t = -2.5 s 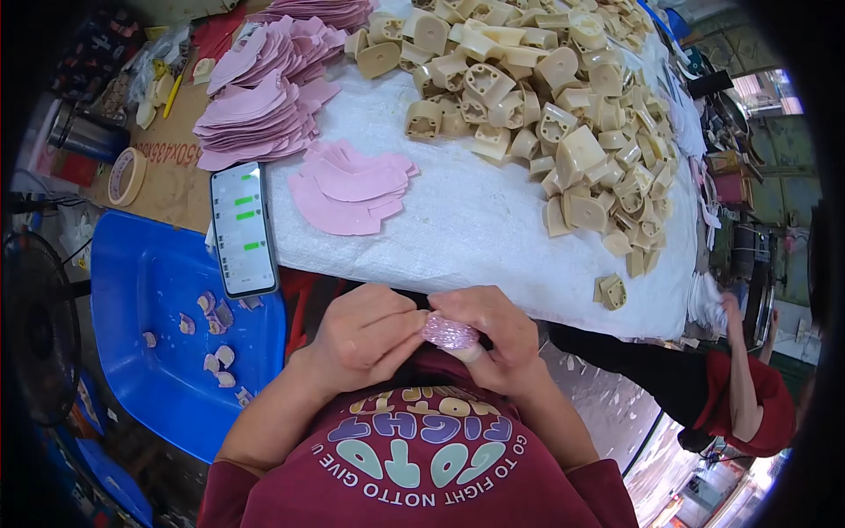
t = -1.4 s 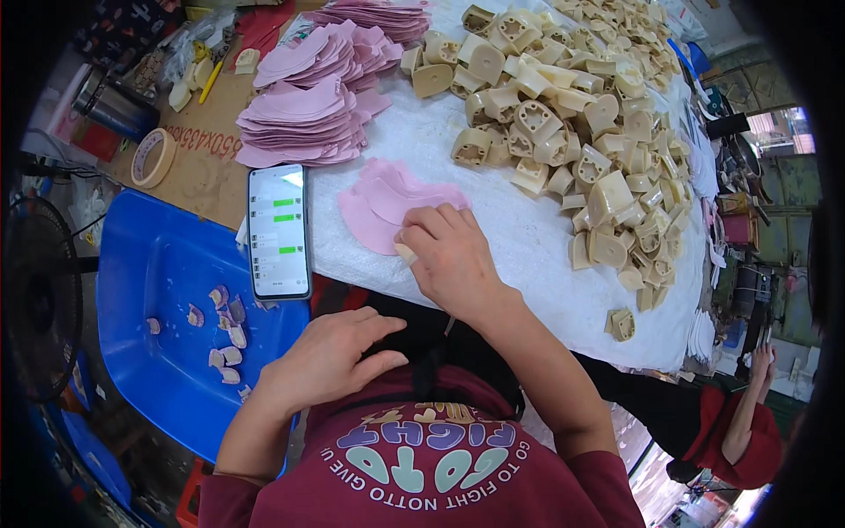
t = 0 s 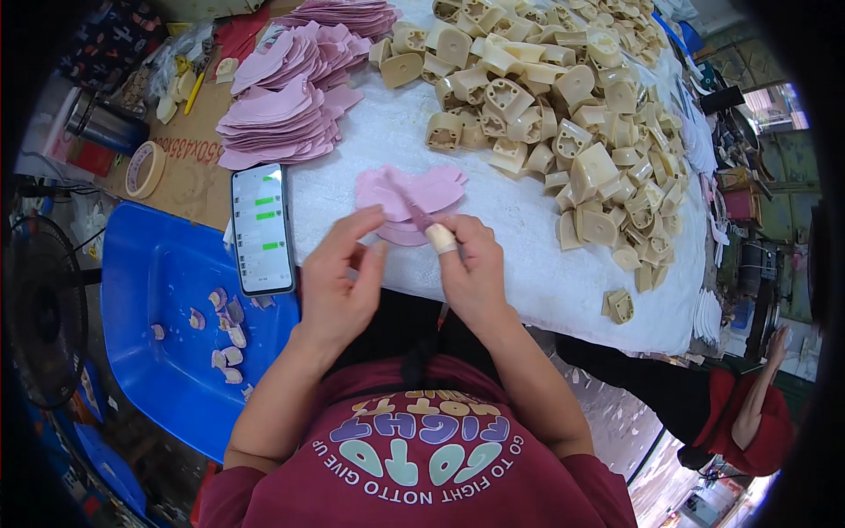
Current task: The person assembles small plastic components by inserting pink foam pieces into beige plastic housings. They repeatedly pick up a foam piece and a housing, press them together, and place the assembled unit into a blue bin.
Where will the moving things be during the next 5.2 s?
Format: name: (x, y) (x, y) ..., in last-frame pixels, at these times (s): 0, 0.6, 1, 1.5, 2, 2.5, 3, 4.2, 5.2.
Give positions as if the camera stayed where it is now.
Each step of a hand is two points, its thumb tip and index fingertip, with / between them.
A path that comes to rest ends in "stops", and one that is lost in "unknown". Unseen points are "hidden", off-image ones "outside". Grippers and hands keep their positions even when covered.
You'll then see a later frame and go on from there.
curved pink foam piece: (412, 209) (455, 285) (423, 259) (421, 255) (435, 275) (435, 277) (445, 287) (425, 326) (469, 311)
beige plastic housing: hidden hidden (580, 236) (553, 259) (450, 315) (451, 308) (452, 299) (445, 323) (442, 335)
left hand: (381, 244)/(382, 214) (441, 260)/(460, 257) (399, 240)/(426, 233) (395, 244)/(418, 234) (418, 281)/(448, 252) (420, 281)/(454, 259) (423, 290)/(446, 277) (424, 312)/(442, 300) (428, 353)/(437, 346)
right hand: (438, 239)/(436, 222) (483, 306)/(482, 277) (526, 252)/(519, 218) (542, 266)/(562, 243) (465, 321)/(475, 300) (467, 322)/(480, 299) (473, 327)/(475, 295) (450, 327)/(448, 310) (489, 339)/(482, 282)

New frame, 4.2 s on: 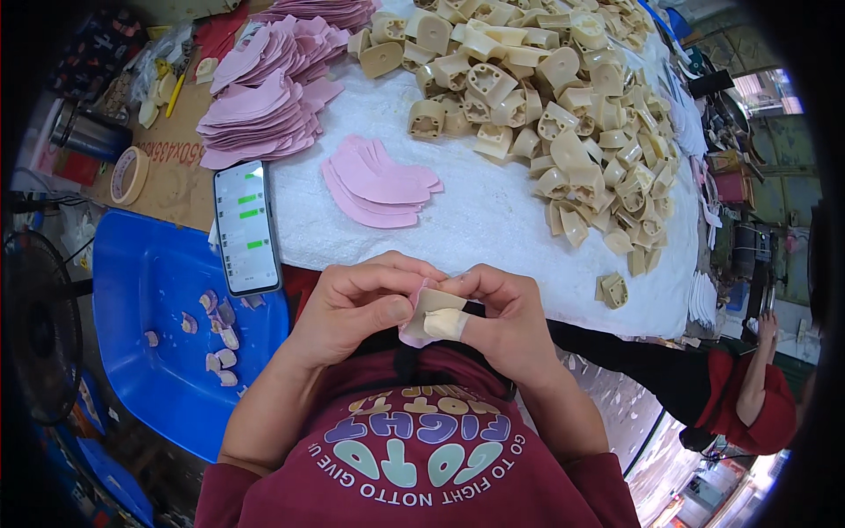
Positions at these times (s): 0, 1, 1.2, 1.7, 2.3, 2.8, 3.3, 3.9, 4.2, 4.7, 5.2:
curved pink foam piece: (413, 317) (459, 302) (458, 310) (426, 286) (450, 326) (428, 313) (416, 290) (414, 298) (409, 279) (418, 300) (433, 304)
beige plastic housing: (434, 313) (432, 326) (432, 325) (441, 290) (448, 313) (433, 313) (432, 275) (422, 302) (428, 292) (441, 310) (447, 315)
left hand: (413, 303)/(430, 289) (418, 345)/(426, 338) (417, 341)/(421, 333) (428, 312)/(428, 303) (446, 307)/(439, 297) (434, 315)/(426, 305) (400, 259)/(426, 233) (408, 267)/(407, 217) (423, 284)/(410, 212) (421, 324)/(413, 222) (443, 352)/(410, 209)
right hand: (440, 317)/(437, 300) (481, 328)/(471, 270) (487, 320)/(470, 307) (451, 316)/(458, 280) (480, 326)/(463, 298) (454, 308)/(447, 296) (447, 315)/(445, 293) (426, 300)/(414, 258) (425, 322)/(421, 259) (434, 342)/(427, 278) (447, 323)/(435, 254)

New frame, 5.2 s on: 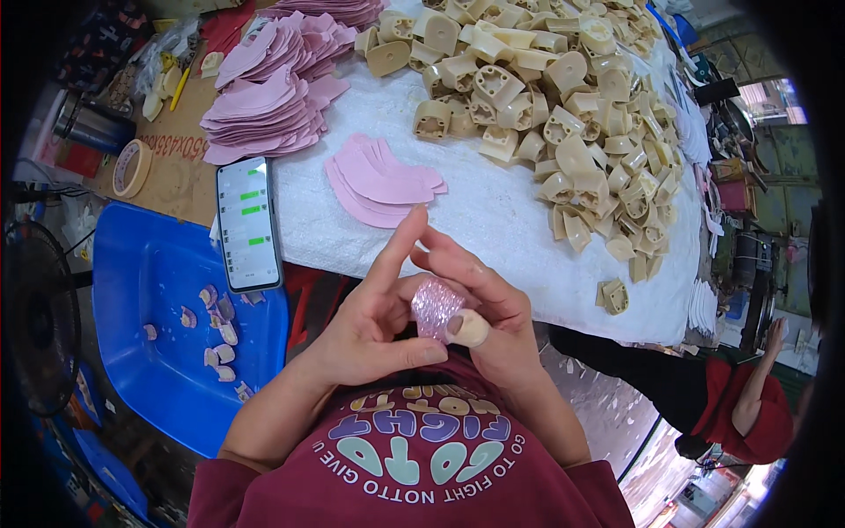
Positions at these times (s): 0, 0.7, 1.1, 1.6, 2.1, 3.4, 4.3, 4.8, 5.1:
curved pink foam piece: (433, 306) (444, 312) (445, 287) (448, 259) (440, 280) (437, 306) (438, 298) (436, 275) (430, 284)
beige plastic housing: (448, 317) (448, 320) (446, 299) (439, 280) (445, 291) (442, 314) (444, 312) (432, 291) (435, 301)
left hand: (443, 354)/(412, 210) (427, 333)/(446, 287) (444, 313)/(438, 278) (454, 294)/(422, 265) (437, 304)/(430, 273) (445, 330)/(437, 308) (431, 322)/(435, 305) (416, 289)/(428, 272) (423, 303)/(433, 282)
right hand: (447, 325)/(436, 256) (475, 303)/(456, 288) (474, 280)/(454, 269) (478, 264)/(449, 246) (462, 295)/(445, 261) (464, 301)/(466, 294) (463, 302)/(455, 297) (458, 315)/(448, 298) (454, 306)/(449, 304)

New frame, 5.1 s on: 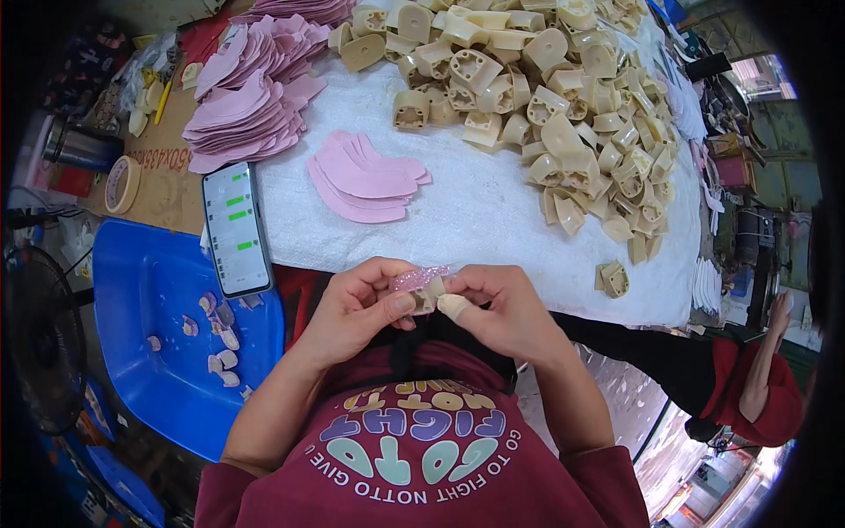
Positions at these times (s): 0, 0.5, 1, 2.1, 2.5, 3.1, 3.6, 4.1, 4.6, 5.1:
curved pink foam piece: (417, 279) (350, 331) hidden hidden hidden hidden hidden hidden hidden hidden
beige plastic housing: (424, 296) (351, 341) hidden hidden hidden hidden hidden hidden hidden hidden
curved pink foam piece: (368, 172) (368, 172) (350, 162) (443, 180) (423, 245) (408, 217) (435, 194) (516, 203) (510, 174) (442, 248)
beige plastic housing: hidden hidden hidden hidden hidden (473, 214) (502, 255) (511, 245) (561, 245) (455, 288)
left hand: (410, 298)/(421, 276) (351, 350)/(352, 333) (346, 361)/(339, 319) (407, 264)/(394, 203) (367, 205)/(427, 209) (375, 211)/(409, 198) (419, 198)/(425, 177) (518, 203)/(534, 188) (493, 169)/(505, 160) (414, 235)/(446, 225)
right hand: (443, 299)/(439, 297) (418, 300)/(417, 284) (373, 192)/(374, 182) (467, 223)/(462, 202) (576, 185)/(592, 148) (499, 264)/(493, 236) (503, 270)/(513, 241) (508, 251)/(514, 225) (563, 253)/(571, 229) (468, 301)/(479, 275)

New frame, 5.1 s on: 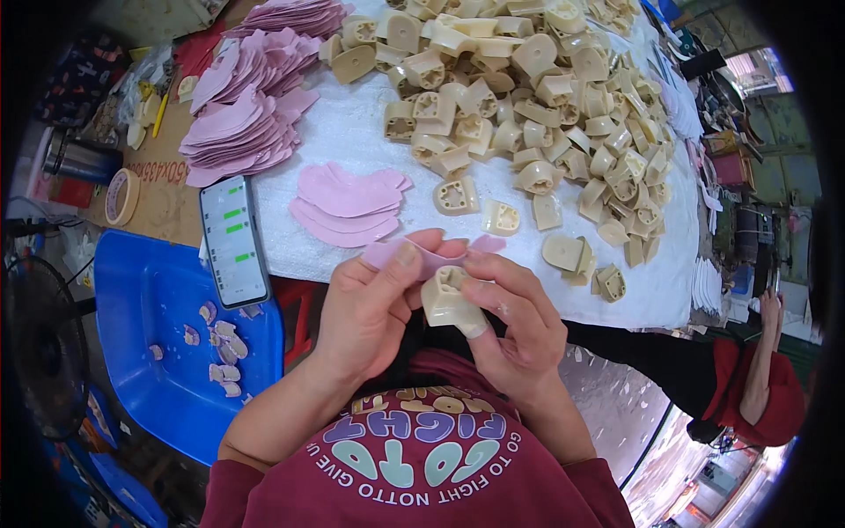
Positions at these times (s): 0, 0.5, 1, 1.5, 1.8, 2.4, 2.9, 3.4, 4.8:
curved pink foam piece: (433, 259) (433, 266) (433, 273) (425, 307) (415, 322) (424, 306) (418, 343) (451, 294) (431, 313)
beige plastic housing: (448, 297) (453, 300) (449, 288) (449, 305) (437, 312) (443, 300) (436, 321) (422, 321) (434, 297)
left hand: (406, 246)/(438, 235) (415, 262)/(451, 243) (419, 276)/(435, 271) (430, 306)/(434, 246) (425, 310)/(443, 254) (420, 306)/(430, 288) (423, 304)/(422, 296) (412, 341)/(408, 330) (431, 300)/(424, 288)
right hand: (461, 310)/(470, 285) (464, 311)/(480, 290) (469, 313)/(470, 281) (469, 319)/(464, 294) (446, 326)/(446, 303) (441, 310)/(445, 294) (437, 329)/(434, 312) (475, 325)/(495, 244) (454, 308)/(453, 276)

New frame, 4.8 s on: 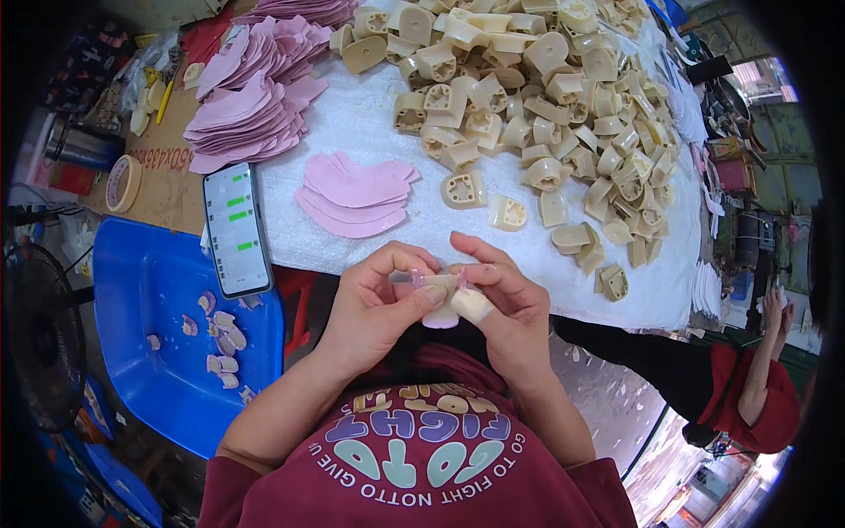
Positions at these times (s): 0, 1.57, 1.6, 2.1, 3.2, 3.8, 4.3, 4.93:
curved pink foam piece: (437, 306) (420, 305) (420, 305) (420, 308) (408, 309) (418, 311) (417, 311) (436, 313)
beige plastic housing: (441, 290) (436, 303) (437, 303) (437, 307) (423, 307) (433, 310) (432, 311) (451, 313)
smartphone: (236, 231) (228, 234) (229, 233) (229, 232) (176, 217) (249, 251) (260, 225) (265, 224)
left hand: (438, 294)/(431, 281) (237, 272)/(248, 263) (238, 271)/(249, 263) (245, 271)/(250, 262) (197, 248)/(204, 241) (274, 293)/(272, 276) (275, 270)/(279, 259) (269, 267)/(272, 256)
right hand: (460, 302)/(461, 270) (453, 304)/(453, 292) (454, 304)/(454, 292) (455, 308)/(455, 296) (439, 309)/(442, 298) (448, 312)/(452, 299) (449, 315)/(451, 302) (469, 315)/(470, 303)

